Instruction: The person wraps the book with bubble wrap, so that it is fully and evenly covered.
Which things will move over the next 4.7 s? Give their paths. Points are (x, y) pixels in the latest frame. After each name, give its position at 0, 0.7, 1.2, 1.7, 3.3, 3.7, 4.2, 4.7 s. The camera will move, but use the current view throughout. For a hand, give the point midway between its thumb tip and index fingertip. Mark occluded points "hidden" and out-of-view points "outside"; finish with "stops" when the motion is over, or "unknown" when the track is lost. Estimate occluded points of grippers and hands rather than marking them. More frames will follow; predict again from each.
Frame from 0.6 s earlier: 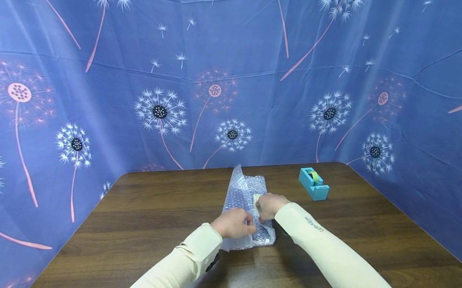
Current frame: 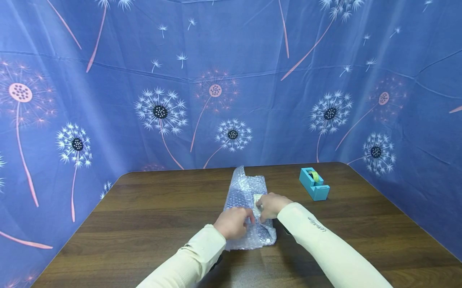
clear bubble wrap sheet: (248, 207) (252, 220) (253, 221) (253, 220) (253, 228) stops
right hand: (264, 217) (264, 217) (264, 219) (268, 194) (268, 207) (270, 209) stops

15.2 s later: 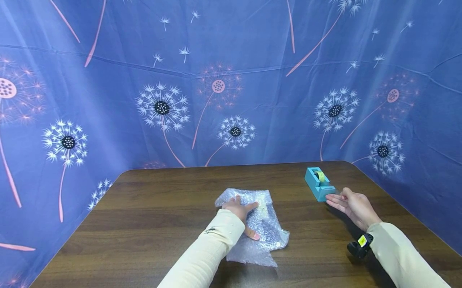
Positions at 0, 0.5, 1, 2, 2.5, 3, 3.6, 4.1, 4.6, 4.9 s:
strip of clear tape: (337, 191) (339, 194) (336, 194) hidden hidden hidden (284, 192) (255, 183) (249, 191) (246, 191)
left hand: (261, 223) (262, 223) (262, 224) (262, 223) (262, 223) (261, 223) (262, 223) (256, 223) (254, 216) (253, 213)

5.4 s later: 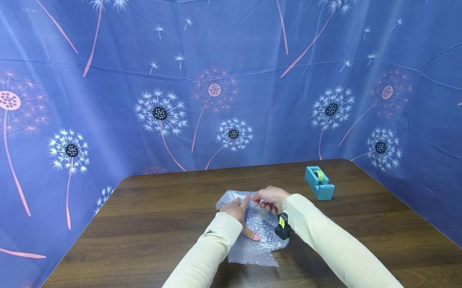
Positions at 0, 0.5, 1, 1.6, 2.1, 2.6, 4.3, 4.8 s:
strip of clear tape: (252, 200) (253, 206) (257, 209) (258, 212) (259, 214) (256, 208) (256, 210) hidden
right hand: (260, 204) (262, 210) (266, 215) (270, 221) (272, 221) (267, 211) (269, 216) (268, 219)

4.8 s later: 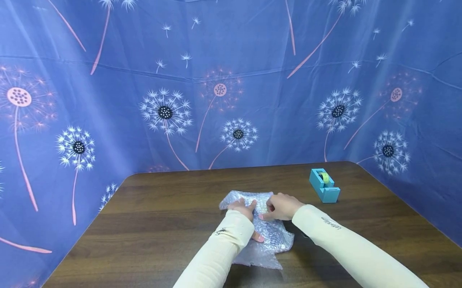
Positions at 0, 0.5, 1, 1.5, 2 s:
clear bubble wrap sheet: (263, 229) (263, 228) (261, 227) (259, 220) (257, 216)
purple-covered book: (263, 219) (263, 219) (263, 219) (260, 211) (259, 209)
left hand: (262, 221) (261, 221) (261, 220) (259, 214) (258, 210)
right hand: (272, 220) (276, 218) (275, 220) (273, 213) (272, 210)

